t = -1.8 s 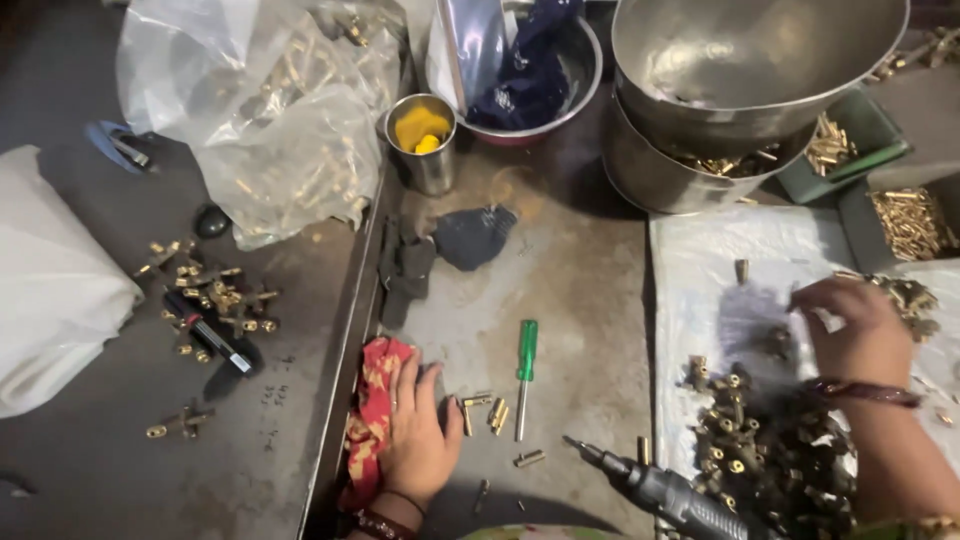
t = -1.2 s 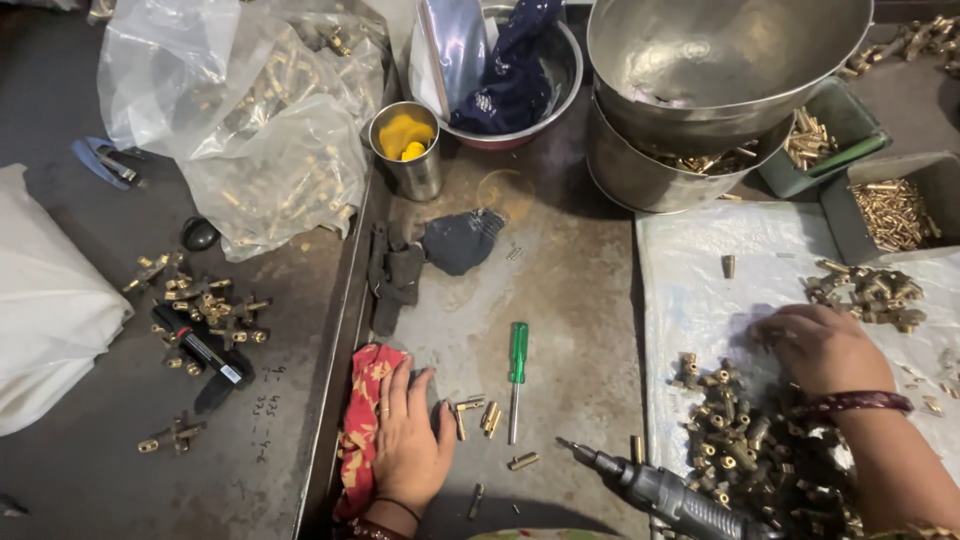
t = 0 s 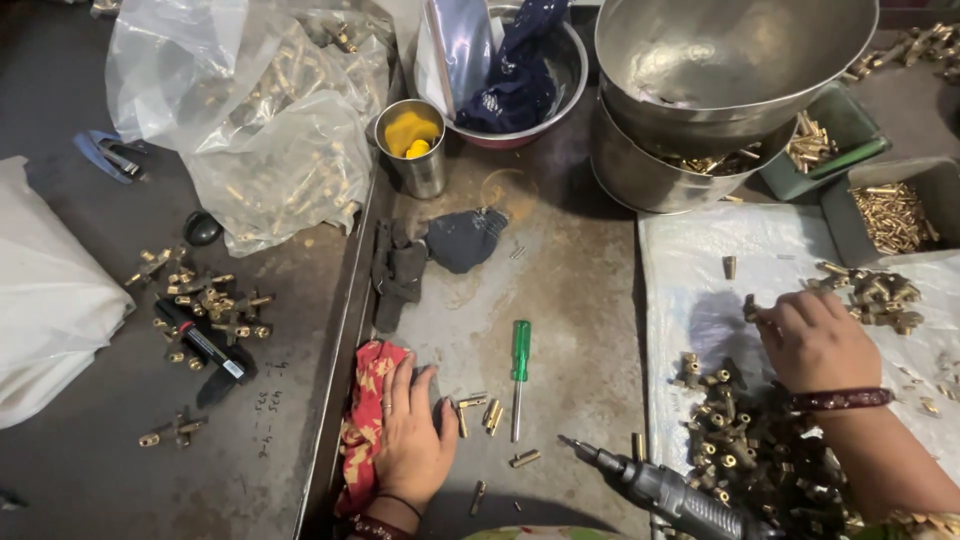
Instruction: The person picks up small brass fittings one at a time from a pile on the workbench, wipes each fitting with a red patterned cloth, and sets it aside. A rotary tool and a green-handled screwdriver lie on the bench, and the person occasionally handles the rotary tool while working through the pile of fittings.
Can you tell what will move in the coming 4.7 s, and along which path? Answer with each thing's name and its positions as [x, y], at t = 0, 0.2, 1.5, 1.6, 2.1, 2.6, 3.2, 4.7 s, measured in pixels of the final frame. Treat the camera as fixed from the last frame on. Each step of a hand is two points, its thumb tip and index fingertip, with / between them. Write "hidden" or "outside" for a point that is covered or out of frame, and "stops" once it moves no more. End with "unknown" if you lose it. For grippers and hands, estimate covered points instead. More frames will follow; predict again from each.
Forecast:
brass valve fitting: [753, 309] [739, 317] [710, 331] stops
brass valve fitting: hidden hidden hidden hidden hidden [712, 313] [581, 374] [616, 379]
left hand: [446, 405]/[428, 371] [446, 405]/[429, 371] [445, 403]/[428, 369] [445, 403]/[427, 369] [443, 402]/[425, 369] [553, 384]/[529, 329] [593, 388]/[593, 376] [604, 397]/[610, 365]
right hand: [763, 321]/[774, 316] [755, 320]/[761, 320] [829, 313]/[859, 274] [824, 314]/[843, 276] [869, 274]/[887, 271] [752, 308]/[755, 293] [833, 263]/[826, 254] [624, 399]/[630, 373]

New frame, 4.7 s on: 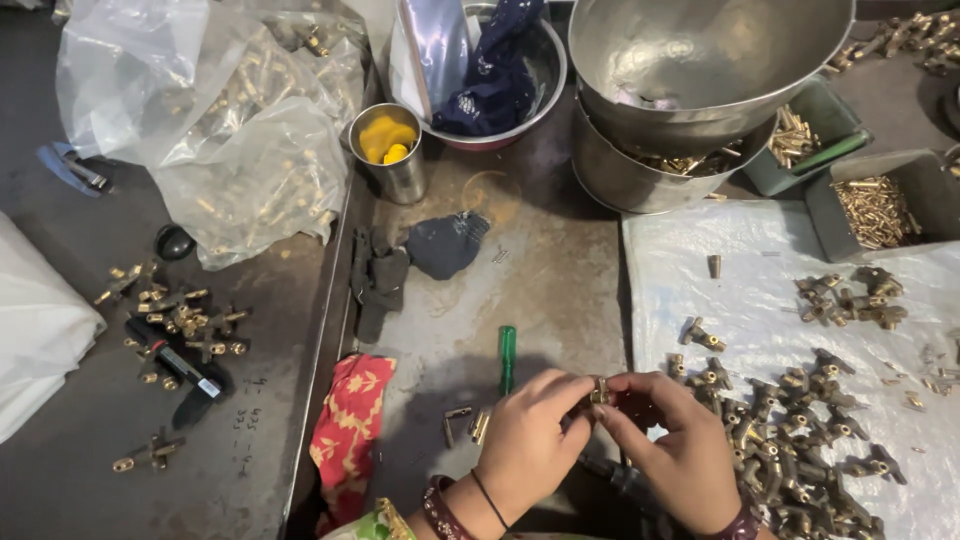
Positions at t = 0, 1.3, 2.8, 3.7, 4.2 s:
brass valve fitting: [600, 393] [820, 287] hidden hidden hidden
left hand: [587, 413]/[593, 379] [445, 412]/[451, 398] [423, 403]/[433, 389] stops
right hand: [608, 412]/[614, 385] [795, 299]/[828, 275] [910, 297]/[913, 287] [835, 330]/[838, 318] [783, 449]/[788, 420]

